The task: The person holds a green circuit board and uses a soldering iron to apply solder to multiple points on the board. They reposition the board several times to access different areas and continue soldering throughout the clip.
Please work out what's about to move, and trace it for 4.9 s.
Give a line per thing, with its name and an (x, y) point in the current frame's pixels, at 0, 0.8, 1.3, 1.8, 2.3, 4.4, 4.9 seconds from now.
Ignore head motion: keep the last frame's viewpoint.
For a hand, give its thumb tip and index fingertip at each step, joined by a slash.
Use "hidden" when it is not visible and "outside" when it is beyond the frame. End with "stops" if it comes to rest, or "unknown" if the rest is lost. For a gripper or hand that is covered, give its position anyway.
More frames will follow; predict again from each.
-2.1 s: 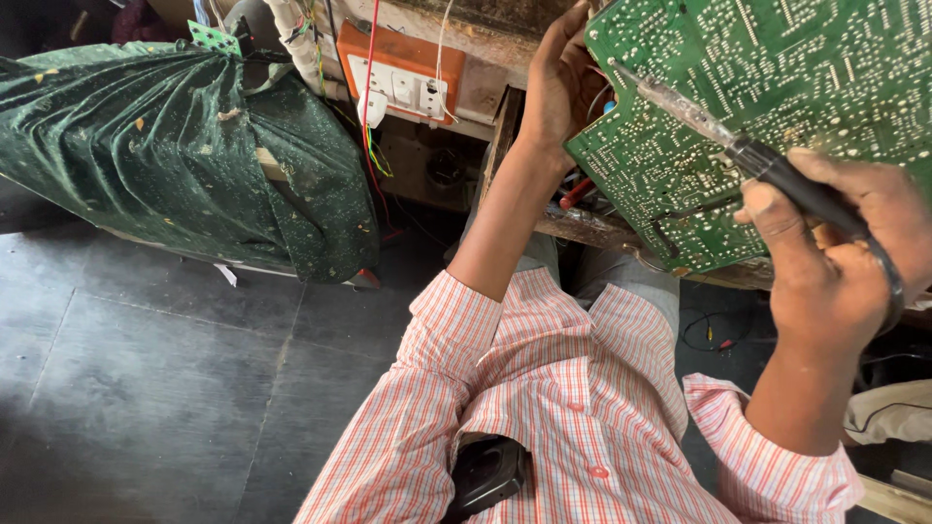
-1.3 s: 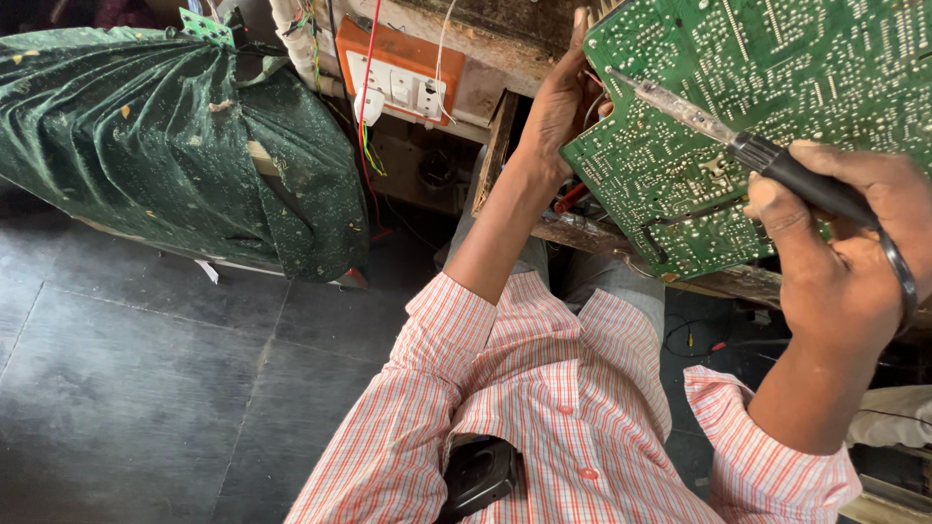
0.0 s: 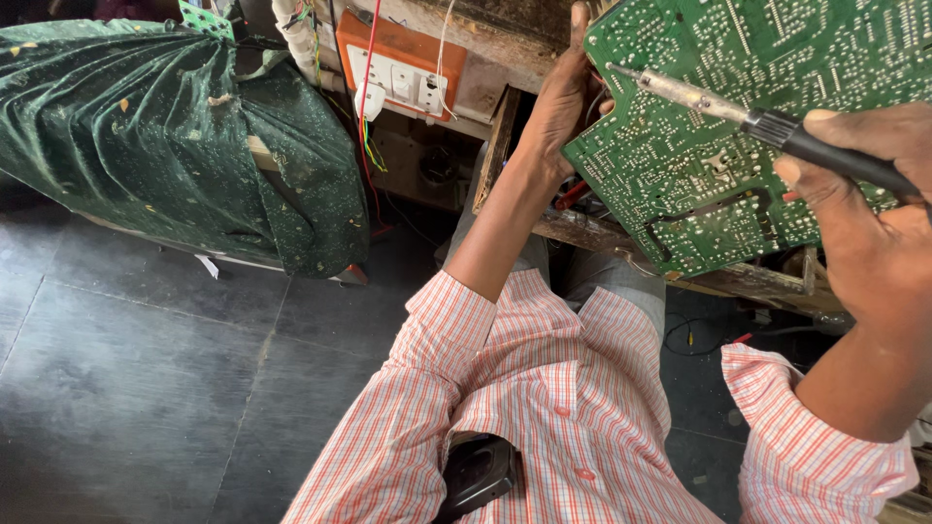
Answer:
green circuit board: (783, 96) (778, 97) (762, 113) (760, 114) (752, 117) (577, 79) (728, 126)
black-handled soldering iron: (765, 125) (741, 148) (702, 172) (702, 172) (697, 172) hidden hidden
left hand: (580, 25)/(614, 64) (575, 29)/(595, 9) (577, 23)/(609, 60) (579, 23)/(608, 62) (572, 29)/(601, 59) (444, 41)/(477, 33) (531, 35)/(570, 50)
right hand: (797, 169)/(825, 150) (755, 189)/(800, 169) (715, 211)/(739, 197) stops

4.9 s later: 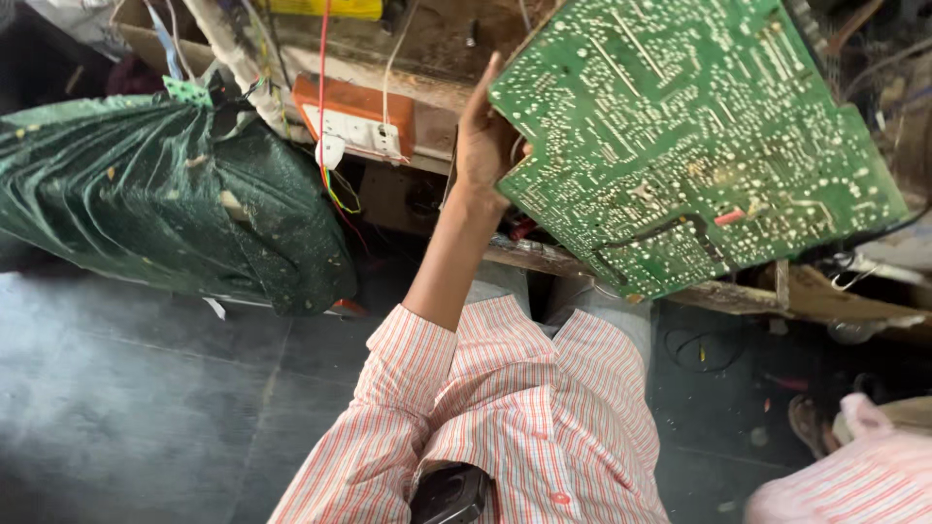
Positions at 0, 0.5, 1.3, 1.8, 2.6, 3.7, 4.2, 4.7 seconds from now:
green circuit board: (687, 146) (696, 128) (690, 123) (692, 118) (699, 112) (695, 133) (608, 95) (578, 80)
black-handled soldering iron: hidden hidden (816, 119) (814, 108) (769, 135) (701, 156) (624, 160) (586, 134)
left hand: (489, 75)/(529, 86) (511, 54)/(555, 13) (550, 42)/(578, 10) (586, 23)/outside outside outside/(600, 3) (498, 6)/(537, 2) outside

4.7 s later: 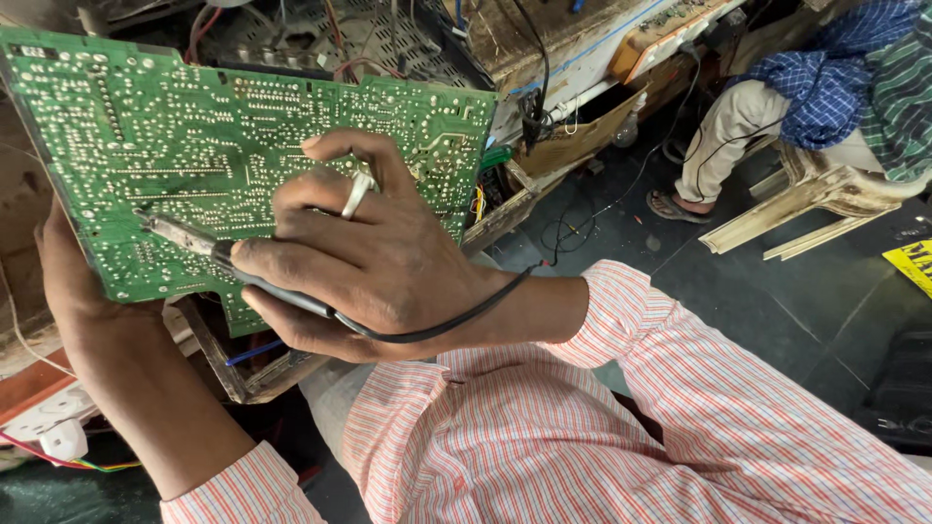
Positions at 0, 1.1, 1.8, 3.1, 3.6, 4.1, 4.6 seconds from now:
green circuit board: (255, 163) (382, 127) (380, 119) stops
black-handled soldering iron: (226, 253) (338, 196) (315, 196) (288, 190) (288, 196) (299, 201) (342, 187)
left hand: (73, 168)/(108, 139) (171, 123)/(193, 125) (177, 126)/(176, 136) (176, 118)/(179, 128) (178, 121)/(176, 120) (174, 121)/(176, 115) (171, 123)/(170, 119)
right hand: (254, 298)/(245, 265) (376, 221)/(368, 190) (353, 218)/(340, 185) (339, 216)/(329, 190) (332, 224)/(326, 191) (337, 233)/(336, 200) (378, 213)/(375, 177)

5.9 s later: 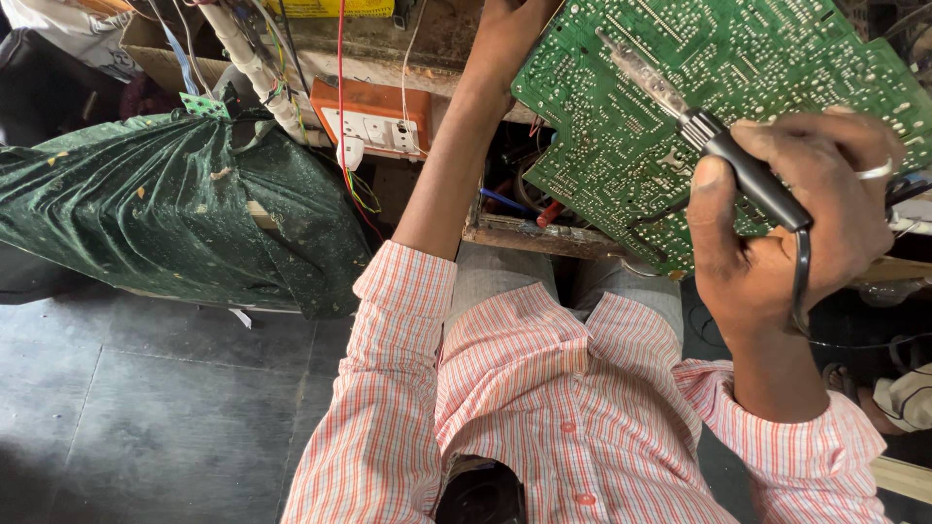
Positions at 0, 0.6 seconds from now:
black-handled soldering iron: (699, 128) (679, 103)
right hand: (708, 176)/(741, 150) (691, 157)/(720, 120)

